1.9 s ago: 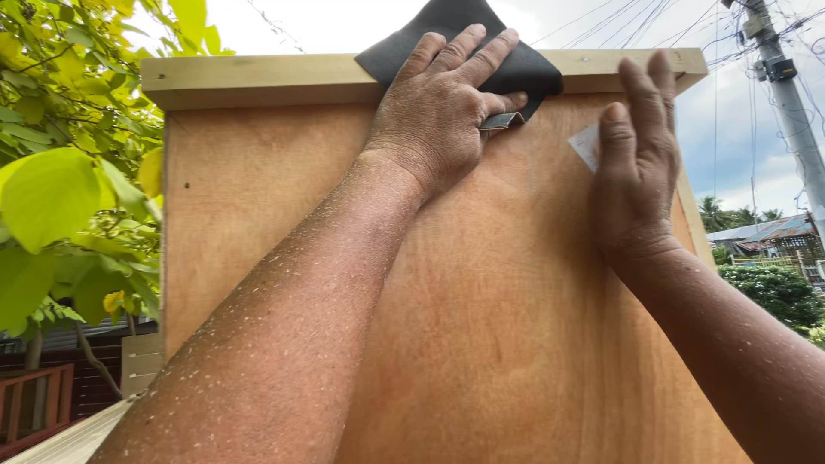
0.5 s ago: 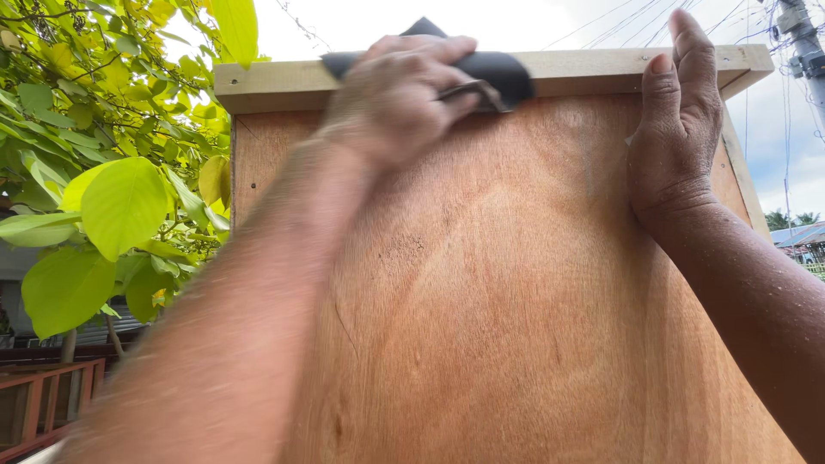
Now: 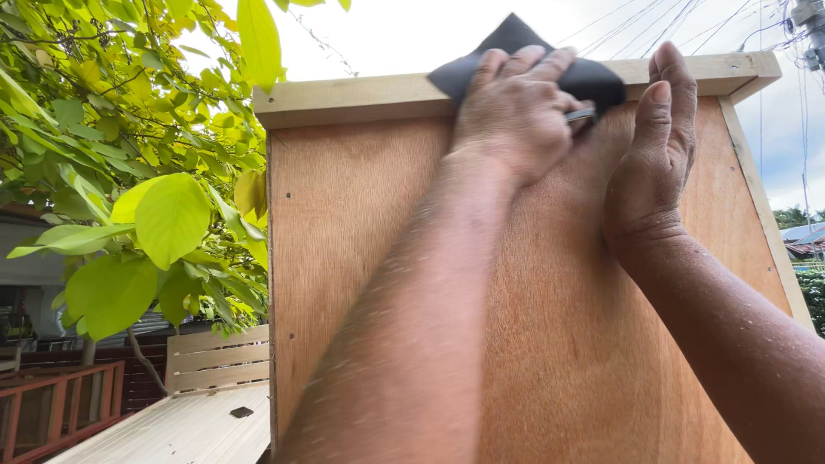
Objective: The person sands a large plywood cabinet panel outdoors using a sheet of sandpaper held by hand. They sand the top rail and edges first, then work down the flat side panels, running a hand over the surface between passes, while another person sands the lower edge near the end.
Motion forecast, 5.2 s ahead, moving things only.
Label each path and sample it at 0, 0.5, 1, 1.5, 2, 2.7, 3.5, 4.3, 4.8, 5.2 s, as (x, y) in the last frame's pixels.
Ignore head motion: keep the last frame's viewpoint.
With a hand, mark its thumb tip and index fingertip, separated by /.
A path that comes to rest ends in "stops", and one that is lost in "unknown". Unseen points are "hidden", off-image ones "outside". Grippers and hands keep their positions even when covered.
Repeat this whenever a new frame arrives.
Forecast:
black sandpaper sheet: (526, 70) (400, 79) (283, 94) (342, 84) (220, 170) (249, 52) (266, 74) (244, 97) (261, 123) (260, 121)
left hand: (576, 97)/(578, 114) (444, 132)/(458, 121) (332, 145)/(345, 134) (386, 133)/(399, 122) (224, 188)/(247, 184) (251, 50)/(288, 69) (300, 74)/(287, 54) (312, 80)/(292, 53) (345, 106)/(319, 67) (343, 116)/(311, 63)
right hand: (666, 88)/(668, 47) (623, 93)/(634, 62) (487, 103)/(503, 62) (503, 107)/(519, 64) (482, 105)/(486, 72) (459, 102)/(462, 72) (460, 106)/(452, 84) (461, 109)/(444, 98) (460, 111)/(446, 103) (460, 109)/(440, 107)

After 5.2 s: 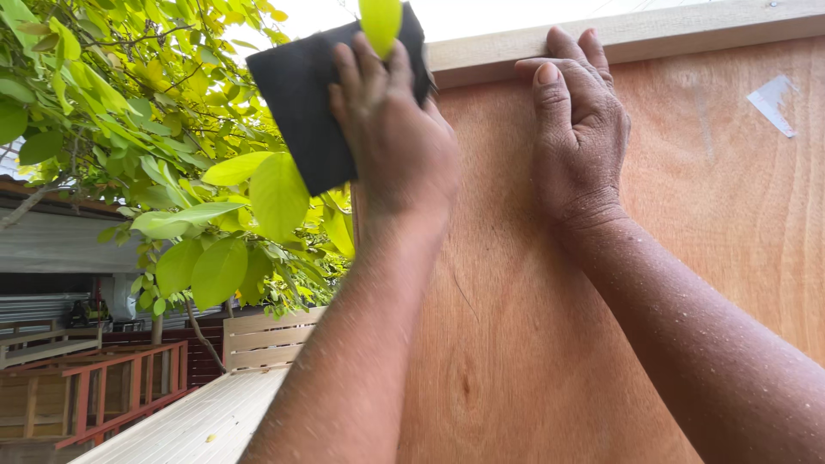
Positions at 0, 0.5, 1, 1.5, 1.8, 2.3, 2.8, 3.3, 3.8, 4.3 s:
black sandpaper sheet: (335, 97) (328, 97) (315, 57) (320, 57) (318, 65) (314, 56) (351, 61) (431, 36) (355, 49) (540, 43)
left hand: (416, 86)/(384, 33) (400, 63)/(382, 35) (331, 61)/(349, 86) (329, 67)/(347, 91) (333, 54)/(353, 80) (326, 49)/(350, 86) (456, 31)/(423, 56) (406, 31)/(380, 50) (371, 33)/(349, 57) outside/(626, 27)
right hand: (548, 67)/(519, 70) (545, 71)/(518, 75) (538, 71)/(514, 77) (539, 73)/(515, 79) (538, 73)/(513, 79) (533, 72)/(514, 79) (586, 59)/(600, 18) (595, 99)/(608, 51) (646, 110)/(663, 65) (759, 100)/(793, 42)

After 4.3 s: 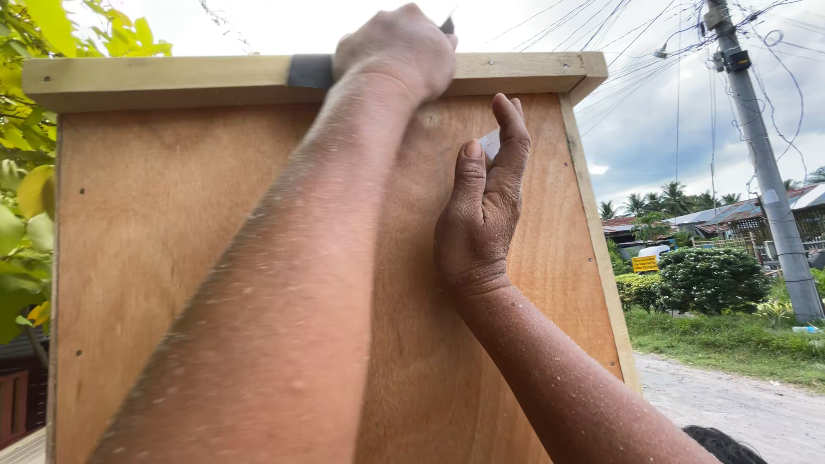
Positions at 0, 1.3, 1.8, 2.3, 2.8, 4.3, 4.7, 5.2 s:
black sandpaper sheet: (329, 67) (457, 62) (488, 58) (537, 60) (546, 54) (329, 59) (384, 63) (331, 64)
left hand: (442, 38)/(413, 62) (572, 34)/(543, 46) (612, 36)/(576, 55) (588, 126)/(590, 109) (589, 110)/(597, 87) (377, 127)/(384, 112) (431, 121)/(429, 114) (387, 127)/(393, 113)
right hand: (475, 146)/(500, 98) (603, 107)/(603, 74) (611, 126)/(618, 91) (639, 134)/(653, 100) (638, 131)/(653, 95) (531, 104)/(561, 53) (575, 94)/(592, 67) (578, 68)/(611, 49)

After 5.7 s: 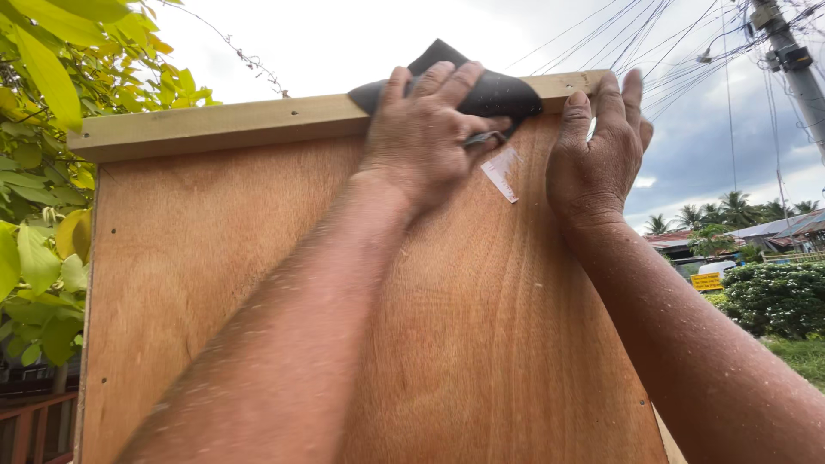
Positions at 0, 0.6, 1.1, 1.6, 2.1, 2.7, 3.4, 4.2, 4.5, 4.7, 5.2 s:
black sandpaper sheet: (449, 90) (438, 84) (299, 111) (313, 120) (286, 111) (332, 106) (291, 118) (88, 156) (257, 141) (115, 133) (109, 124)
left hand: (496, 147)/(497, 133) (497, 149)/(499, 136) (371, 170)/(376, 129) (384, 170)/(384, 115) (347, 178)/(356, 137) (393, 165)/(402, 134) (359, 177)/(360, 140) (183, 125)/(161, 95) (336, 142)/(313, 109) (178, 88)/(147, 67) (205, 101)/(187, 73)
right hand: (580, 99)/(612, 80) (524, 109)/(531, 78) (521, 113)/(530, 81) (522, 112)/(527, 77) (526, 112)/(528, 78) (522, 114)/(530, 78) (531, 111)/(548, 71) (505, 116)/(527, 75) (503, 118)/(529, 75) (501, 117)/(528, 74) (496, 118)/(524, 72)

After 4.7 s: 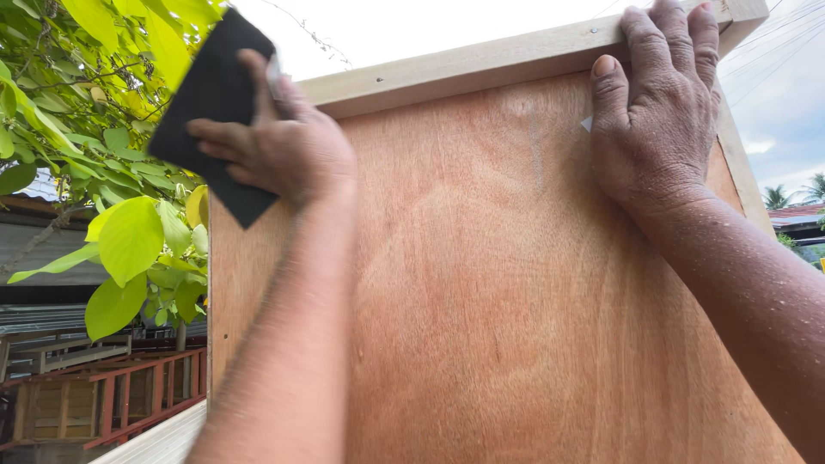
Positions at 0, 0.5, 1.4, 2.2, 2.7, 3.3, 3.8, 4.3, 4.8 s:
black sandpaper sheet: (222, 116) (217, 108) (325, 91) (517, 58) (296, 105) (319, 92) (608, 31) (469, 69) (240, 115)
left hand: (272, 68)/(244, 52) (295, 80)/(278, 54) (360, 133)/(370, 120) (549, 71)/(553, 81) (338, 141)/(343, 126) (375, 141)/(379, 118) (663, 61)/(677, 70) (505, 91)/(513, 88) (287, 158)/(292, 135)
right hand: (606, 66)/(640, 11) (598, 67)/(634, 10) (701, 41)/(652, 52) (719, 42)/(672, 57) (728, 51)/(678, 66) (713, 36)/(671, 38) (740, 28)/(696, 20) (727, 32)/(688, 35) (501, 60)/(507, 26)

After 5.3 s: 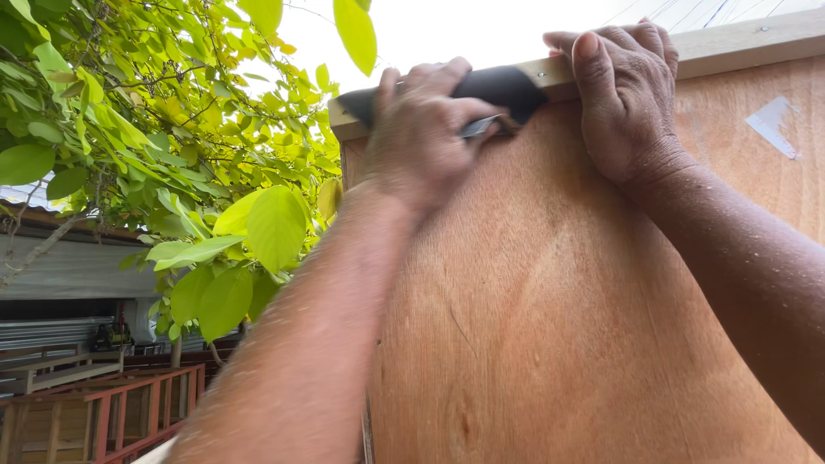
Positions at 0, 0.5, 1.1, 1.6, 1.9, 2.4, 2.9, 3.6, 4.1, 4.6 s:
black sandpaper sheet: (451, 98) (359, 112) (500, 89) (486, 90) (435, 98) (281, 164) (414, 115) (471, 108) (341, 112) (767, 39)
left hand: (498, 126)/(499, 117) (406, 152)/(411, 133) (537, 124)/(544, 119) (531, 108)/(541, 117) (475, 143)/(475, 126) (317, 190)/(316, 164) (503, 110)/(477, 64) (541, 116)/(535, 58) (427, 80)/(408, 53) outside
right hand: (591, 39)/(552, 39) (581, 42)/(559, 16) (577, 43)/(571, 8) (566, 53)/outside (573, 49)/(577, 4) (558, 62)/(559, 21) (590, 43)/(571, 15) (656, 22)/(627, 8) (679, 74)/(671, 36) outside

